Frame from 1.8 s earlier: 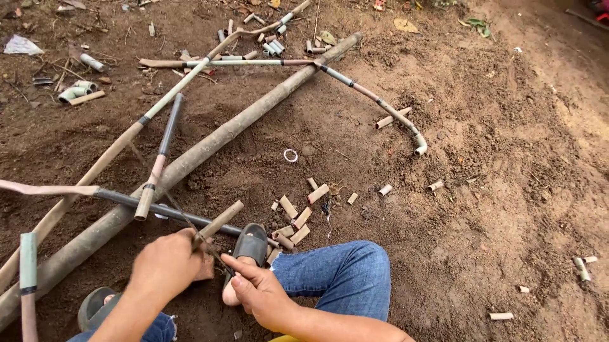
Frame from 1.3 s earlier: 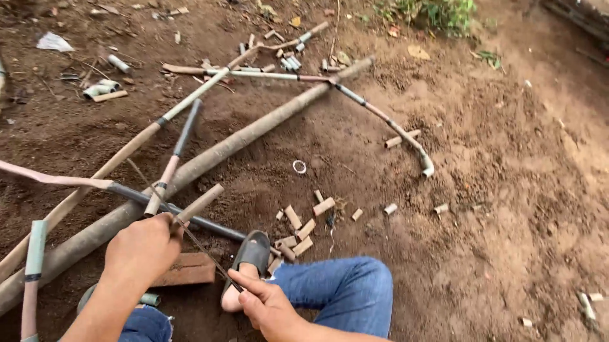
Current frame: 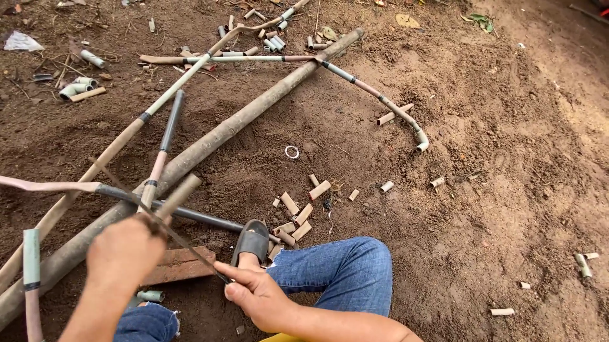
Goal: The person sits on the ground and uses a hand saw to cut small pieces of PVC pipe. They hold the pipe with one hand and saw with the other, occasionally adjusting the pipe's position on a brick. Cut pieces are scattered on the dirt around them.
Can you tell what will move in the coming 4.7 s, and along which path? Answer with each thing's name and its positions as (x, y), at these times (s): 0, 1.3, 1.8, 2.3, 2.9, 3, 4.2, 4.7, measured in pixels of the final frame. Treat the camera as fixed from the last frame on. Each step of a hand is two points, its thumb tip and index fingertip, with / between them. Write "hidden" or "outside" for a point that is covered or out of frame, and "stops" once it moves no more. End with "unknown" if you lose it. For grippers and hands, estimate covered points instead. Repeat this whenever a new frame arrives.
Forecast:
short beige PVC pipe: (173, 202) (195, 216) (188, 206) (188, 207) (198, 217) (205, 221) (206, 217) (195, 208)
thin dark hacksaw blade: (164, 225) (178, 221) (175, 223) (178, 226) (175, 222) (169, 210) (175, 213) (189, 230)
left hand: (164, 217)/(146, 243) (180, 240)/(172, 244) (170, 231)/(162, 237) (174, 230)/(162, 244) (186, 234)/(173, 252) (183, 244)/(179, 248) (190, 242)/(183, 248) (186, 231)/(177, 237)
right hand: (229, 289)/(216, 268) (239, 282)/(223, 263) (237, 281)/(223, 262) (238, 283)/(223, 263) (233, 281)/(219, 259) (232, 278)/(219, 258) (235, 281)/(222, 259) (240, 281)/(226, 260)

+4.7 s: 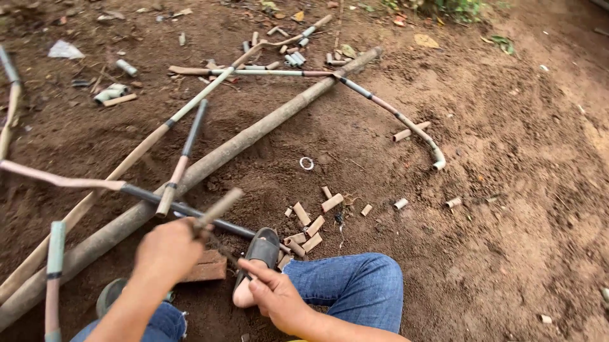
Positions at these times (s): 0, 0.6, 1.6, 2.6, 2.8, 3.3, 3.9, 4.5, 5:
short beige PVC pipe: (213, 212) (225, 215) (225, 221) (205, 206) (221, 220) (226, 219) (238, 224) (237, 209) (208, 201)
thin dark hacksaw blade: (207, 233) (206, 219) (202, 218) (195, 223) (197, 218) (200, 213) (204, 212) (233, 219) (201, 217)
left hand: (204, 234)/(195, 239) (212, 237)/(204, 242) (207, 242)/(202, 245) (194, 228)/(185, 239) (199, 241)/(199, 245) (209, 239)/(201, 247) (217, 243)/(214, 245) (231, 223)/(212, 222) (195, 217)/(179, 228)
right hand: (252, 286)/(240, 264) (254, 281)/(241, 260) (252, 281)/(240, 261) (249, 287)/(236, 267) (250, 280)/(238, 261) (247, 278)/(235, 254) (249, 277)/(238, 253) (259, 267)/(250, 243) (253, 286)/(241, 264)

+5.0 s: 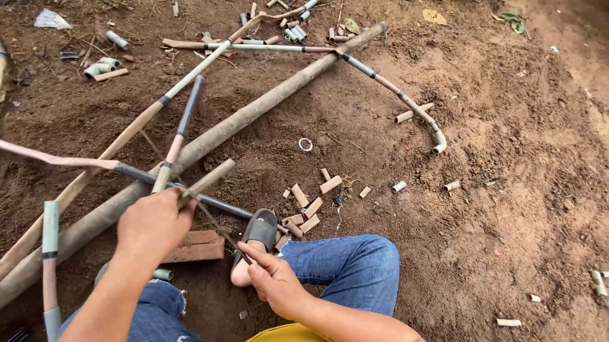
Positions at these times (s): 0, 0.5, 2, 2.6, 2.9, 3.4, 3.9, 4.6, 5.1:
short beige PVC pipe: (204, 183) (222, 200) (217, 198) (225, 202) (244, 203) (204, 185) (169, 162) (170, 157) (175, 163)
thin dark hacksaw blade: (197, 200) (200, 195) (199, 206) (204, 198) (228, 206) (232, 162) (235, 195) (229, 206) (221, 207)
left hand: (191, 200)/(174, 212) (209, 218)/(195, 226) (200, 219)/(193, 228) (207, 217)/(196, 227) (219, 225)/(217, 224) (211, 196)/(197, 204) (156, 179)/(178, 184) (161, 182)/(172, 181) (160, 185)/(166, 182)
right hand: (252, 268)/(239, 247) (248, 263)/(237, 239) (254, 268)/(241, 249) (250, 261)/(238, 240) (256, 245)/(246, 226) (273, 248)/(257, 226) (278, 262)/(264, 244) (276, 264)/(261, 250) (277, 264)/(262, 251)

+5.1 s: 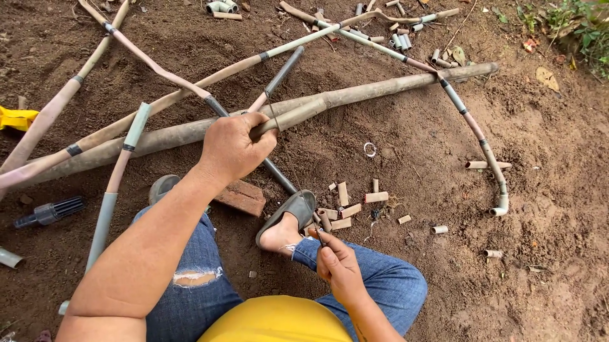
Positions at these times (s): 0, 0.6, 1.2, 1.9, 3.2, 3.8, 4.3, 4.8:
short beige PVC pipe: (285, 120) (291, 140) (295, 156) (289, 149) (298, 143) (294, 138) (309, 158) (300, 143)
thin dark hacksaw blade: (294, 175) (284, 179) (284, 166) (280, 162) (301, 175) (296, 166) (304, 154) (294, 165)
left hand: (267, 133)/(269, 133) (272, 147)/(270, 148) (279, 163)/(274, 159) (271, 156)/(263, 162) (283, 151)/(273, 159) (278, 148)/(272, 152) (293, 163)/(282, 169) (282, 153)/(279, 155)
right hand: (323, 248)/(312, 231) (311, 242)/(299, 225) (303, 239)/(291, 223) (304, 236)/(294, 219) (315, 248)/(301, 238) (315, 248)/(299, 239) (316, 234)/(299, 225) (312, 245)/(295, 234)

